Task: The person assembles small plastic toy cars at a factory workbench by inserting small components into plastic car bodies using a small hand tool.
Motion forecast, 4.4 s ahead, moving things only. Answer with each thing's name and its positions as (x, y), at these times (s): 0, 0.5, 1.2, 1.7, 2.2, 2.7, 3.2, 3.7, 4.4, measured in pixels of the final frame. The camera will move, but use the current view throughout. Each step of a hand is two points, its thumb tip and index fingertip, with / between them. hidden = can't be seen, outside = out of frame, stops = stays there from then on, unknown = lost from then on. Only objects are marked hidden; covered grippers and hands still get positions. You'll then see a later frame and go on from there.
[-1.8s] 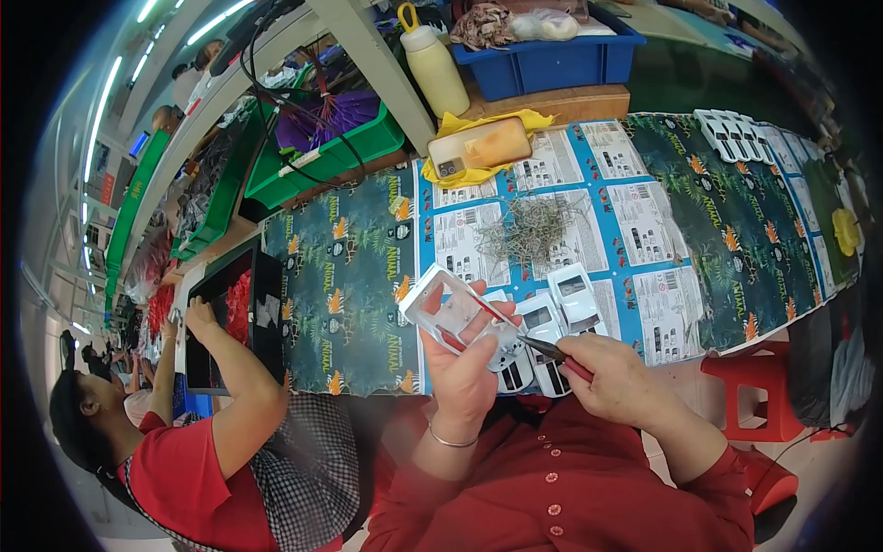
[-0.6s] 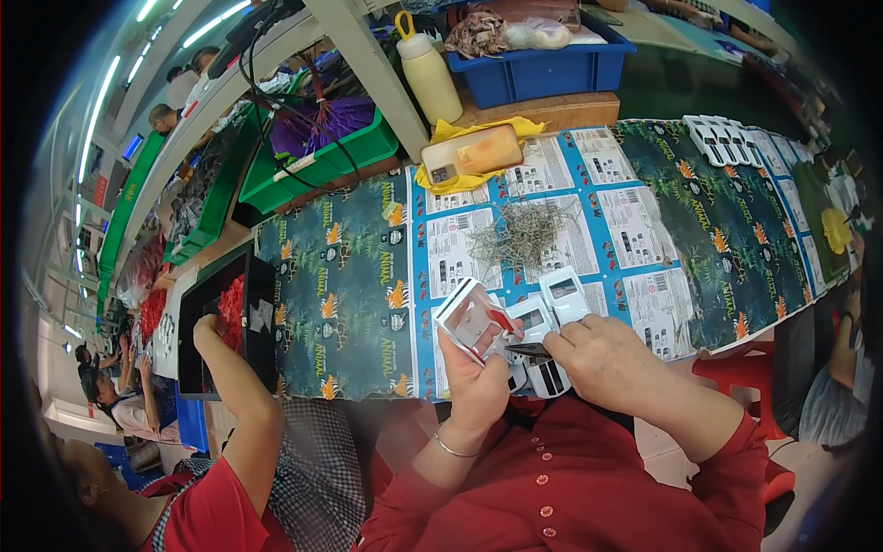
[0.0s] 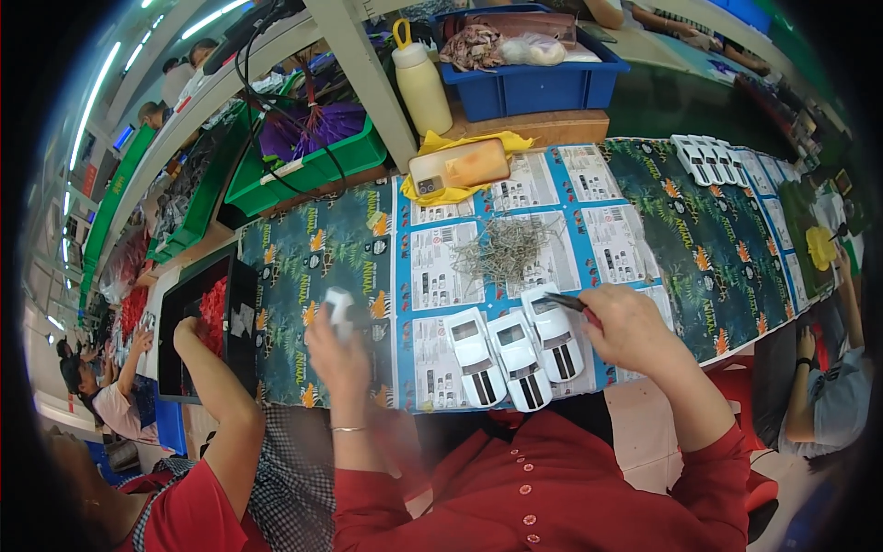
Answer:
red-handled pliers: (574, 304) (582, 217) (592, 274) (559, 331) (556, 339) (544, 352) (523, 357) (523, 354) (510, 350)
white toy car body: (338, 315) (319, 337) (319, 337) (319, 337) hidden hidden hidden hidden hidden
white toy car body: (475, 357) (474, 357) (442, 315) (490, 332) (466, 339) (436, 317) (433, 329) (437, 321) (467, 327)
left hand: (354, 335)/(323, 305) (491, 356)/(467, 317) (460, 335)/(447, 271) (495, 374)/(499, 299) (457, 375)/(478, 288) (438, 348)/(409, 281) (434, 372)/(406, 295) (467, 348)/(412, 289) (477, 360)/(448, 299)
right hand: (589, 323)/(589, 305) (605, 234)/(602, 225) (592, 292)/(588, 269) (563, 356)/(565, 334) (560, 365)/(561, 347) (553, 372)/(549, 353) (537, 373)/(533, 358) (536, 370)/(535, 360) (547, 362)/(547, 352)

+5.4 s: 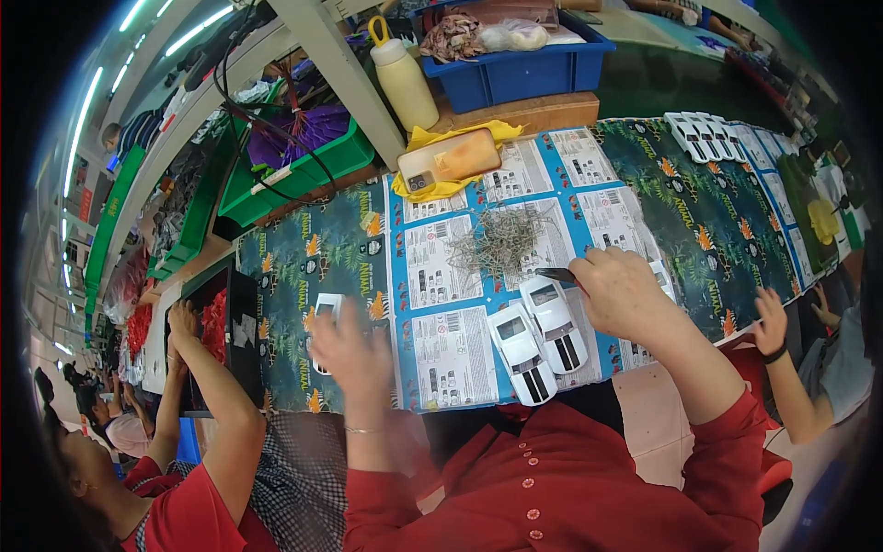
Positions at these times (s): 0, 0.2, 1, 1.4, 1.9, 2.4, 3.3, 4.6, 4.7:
red-handled pliers: (560, 275) (542, 270) (553, 265) (520, 327) (536, 353) (542, 345) (524, 361) (510, 354) (510, 354)
white toy car body: (521, 355) (521, 355) (441, 336) (450, 338) (445, 353) (422, 340) (423, 336) (440, 332) (442, 331)
left hand: (372, 331)/(347, 302) (524, 374)/(519, 348) (454, 358)/(424, 311) (425, 332)/(468, 305) (456, 400)/(443, 325) (417, 364)/(420, 305) (403, 360)/(405, 302) (468, 364)/(422, 306) (468, 364)/(424, 305)
right hand: (591, 288)/(585, 276) (572, 272)/(570, 271) (591, 270)/(578, 261) (566, 320)/(552, 306) (546, 378)/(543, 358) (548, 371)/(544, 357) (538, 374)/(529, 360) (538, 366)/(533, 356) (538, 366)/(534, 355)

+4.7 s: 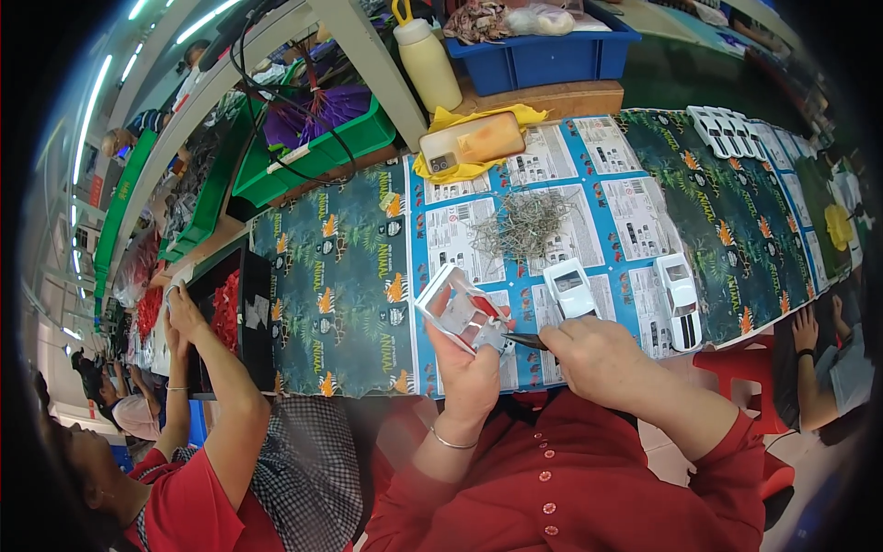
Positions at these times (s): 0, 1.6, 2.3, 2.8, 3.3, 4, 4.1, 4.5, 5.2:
red-handled pliers: (533, 341) (673, 292) (540, 317) (593, 203) (635, 257) (566, 348) (565, 346) (564, 346) (546, 353)
white toy car body: (465, 315) (338, 319) (338, 319) (338, 319) (338, 319) (338, 319) (338, 319) hidden hidden
white toy car body: (574, 301) (574, 301) (470, 318) (424, 319) (425, 327) (480, 339) (481, 338) (499, 336) (447, 344)
white toy car body: (679, 301) (655, 312) (520, 334) stops
left hand: (489, 350)/(446, 288) (565, 326)/(559, 291) (497, 323)/(478, 294) (413, 315)/(424, 283) (474, 369)/(460, 297) (462, 363)/(483, 300) (456, 359)/(481, 300) (468, 356)/(502, 301) (432, 393)/(425, 303)
right hand: (560, 354)/(557, 343) (668, 309)/(677, 300) (546, 335)/(555, 322) (621, 216)/(614, 202) (643, 277)/(643, 268) (571, 375)/(568, 354) (571, 374)/(570, 352) (573, 371)/(570, 350) (558, 371)/(555, 356)

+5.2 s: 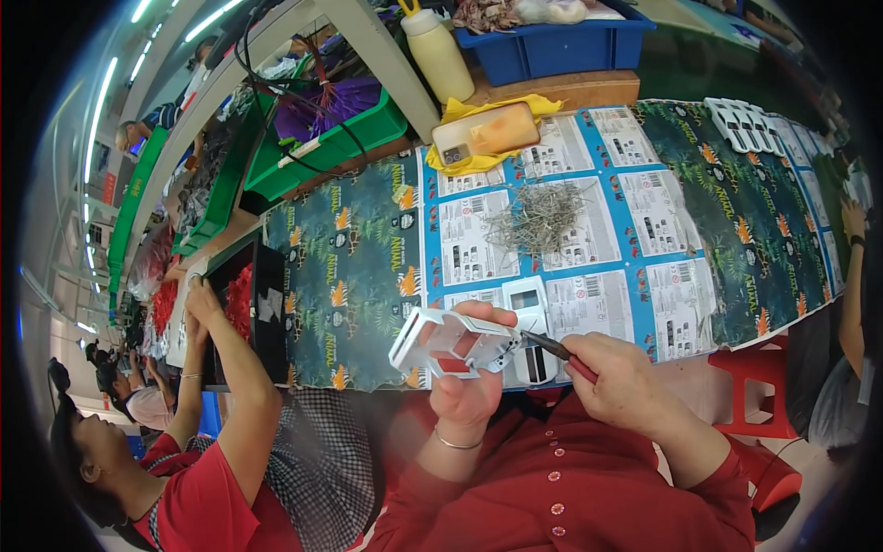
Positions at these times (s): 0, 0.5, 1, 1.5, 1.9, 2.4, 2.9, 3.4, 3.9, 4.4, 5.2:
red-handled pliers: (559, 351) (538, 351) (535, 353) (535, 353) (534, 351) (532, 356) (540, 350) (529, 344) (530, 342) (592, 269) (621, 235)
white toy car body: (453, 345) (441, 363) (433, 361) (438, 361) (439, 362) (435, 346) (455, 329) (473, 327) (470, 319) (351, 308) (349, 314)
left hand: (440, 390)/(436, 298) (456, 416)/(406, 319) (447, 415)/(400, 316) (456, 421)/(403, 317) (457, 423)/(404, 319) (479, 353)/(420, 305) (489, 350)/(452, 301) (498, 358)/(468, 303) (498, 352)/(463, 296) (379, 316)/(344, 289) (523, 333)/(506, 281)
right hand: (571, 369)/(568, 354) (558, 372)/(554, 355) (553, 372)/(550, 358) (557, 375)/(550, 356) (557, 373)/(551, 356) (552, 373)/(550, 362) (561, 366)/(555, 352) (570, 355)/(570, 346) (572, 350)/(568, 341) (620, 286)/(616, 275) (641, 256)/(637, 239)

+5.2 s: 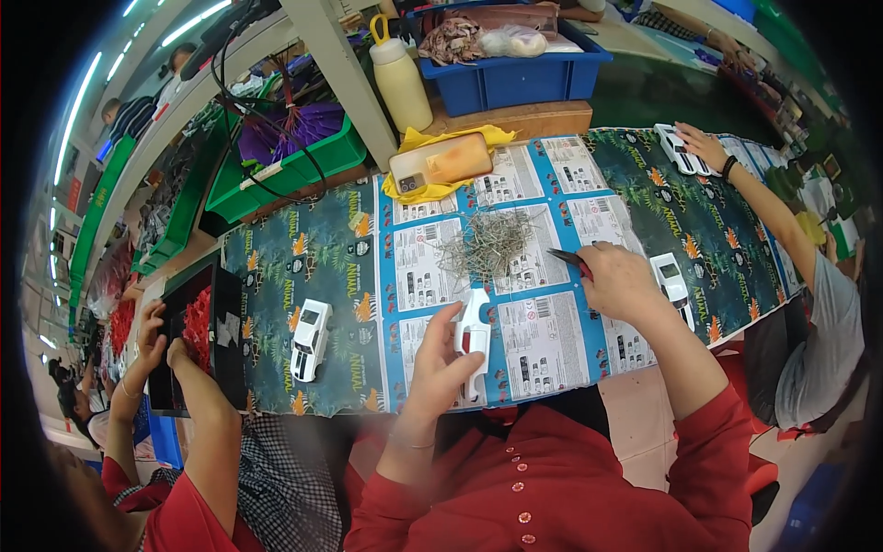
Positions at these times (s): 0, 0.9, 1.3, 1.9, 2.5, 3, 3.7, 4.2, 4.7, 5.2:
red-handled pliers: (571, 258) (571, 237) (613, 270) (581, 282) (544, 318) (532, 366) (530, 372) (533, 372) (515, 385) (515, 390)
white toy car body: (475, 342) (448, 345) (446, 346) (442, 348) (431, 341) (425, 359) (446, 369) (442, 370) (418, 357) (423, 354)
left hand: (478, 355)/(460, 305) (457, 360)/(443, 311) (453, 361)/(441, 311) (450, 361)/(441, 311) (439, 344)/(451, 297) (445, 387)/(429, 318) (459, 401)/(440, 330) (453, 402)/(433, 331) (408, 377)/(406, 318) (434, 377)/(407, 318)
right hand: (590, 277)/(586, 261) (584, 255)/(579, 239) (619, 296)/(619, 277) (605, 297)/(599, 280) (584, 314)/(566, 307) (541, 383)/(534, 364) (535, 393)/(533, 382) (537, 391)/(532, 380) (532, 396)/(522, 385) (539, 398)/(527, 386)

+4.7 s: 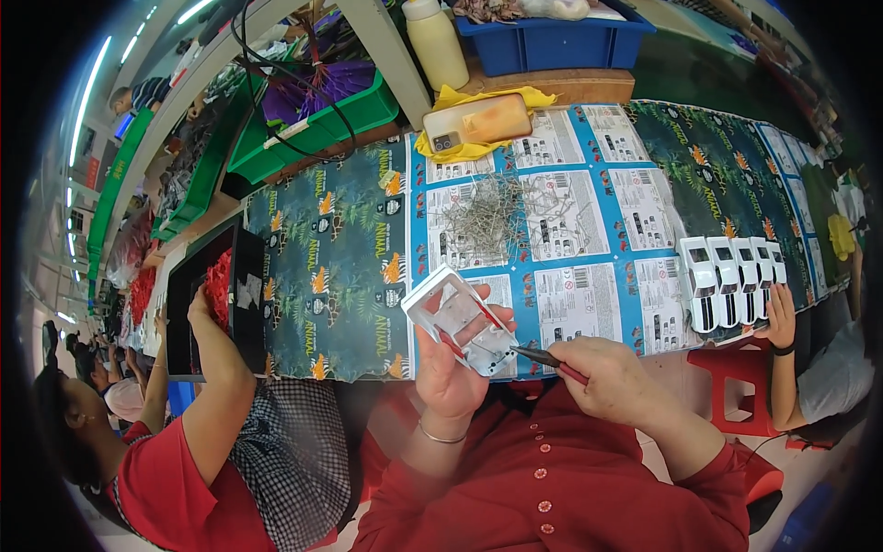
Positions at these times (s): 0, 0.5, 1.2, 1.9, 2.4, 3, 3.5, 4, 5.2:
red-handled pliers: (548, 359) (547, 364) (535, 347) (537, 344) (596, 319) (791, 273) (777, 274) (708, 289) (467, 198)
white toy car body: (459, 322) (475, 317) (491, 324) (481, 319) (337, 288) (341, 303) (341, 303) hidden hidden
white toy car body: (700, 283) (700, 283) (700, 283) (700, 283) (700, 283) (700, 283) (700, 283) (556, 318) (357, 329)
white toy car body: (724, 282) (724, 282) (724, 282) (724, 282) (724, 282) (724, 282) (724, 282) (592, 315) (464, 325)
white toy car body: (745, 280) (745, 280) (745, 280) (745, 280) (745, 280) (745, 280) (745, 280) (629, 310) (521, 319)
white toy car body: (763, 277) (763, 277) (763, 277) (763, 277) (763, 277) (763, 277) (763, 277) (664, 300) (559, 314)
white toy car body: (778, 270) (778, 270) (778, 270) (778, 270) (778, 270) (778, 270) (770, 278) (697, 290) (596, 310)
left hand: (438, 343)/(438, 281) (465, 345)/(439, 280) (496, 351)/(462, 292) (499, 347)/(459, 288) (349, 314)/(321, 284) (481, 288)/(444, 226) (579, 276)/(555, 212) (576, 353)/(574, 316) (353, 323)/(370, 295)
right hand: (564, 372)/(555, 359) (571, 374)/(560, 361) (571, 364)/(569, 350) (574, 357)/(571, 345) (623, 338)/(619, 319) (783, 271)/(792, 262) (769, 273)/(773, 267) (695, 294)/(702, 279) (497, 209)/(495, 196)

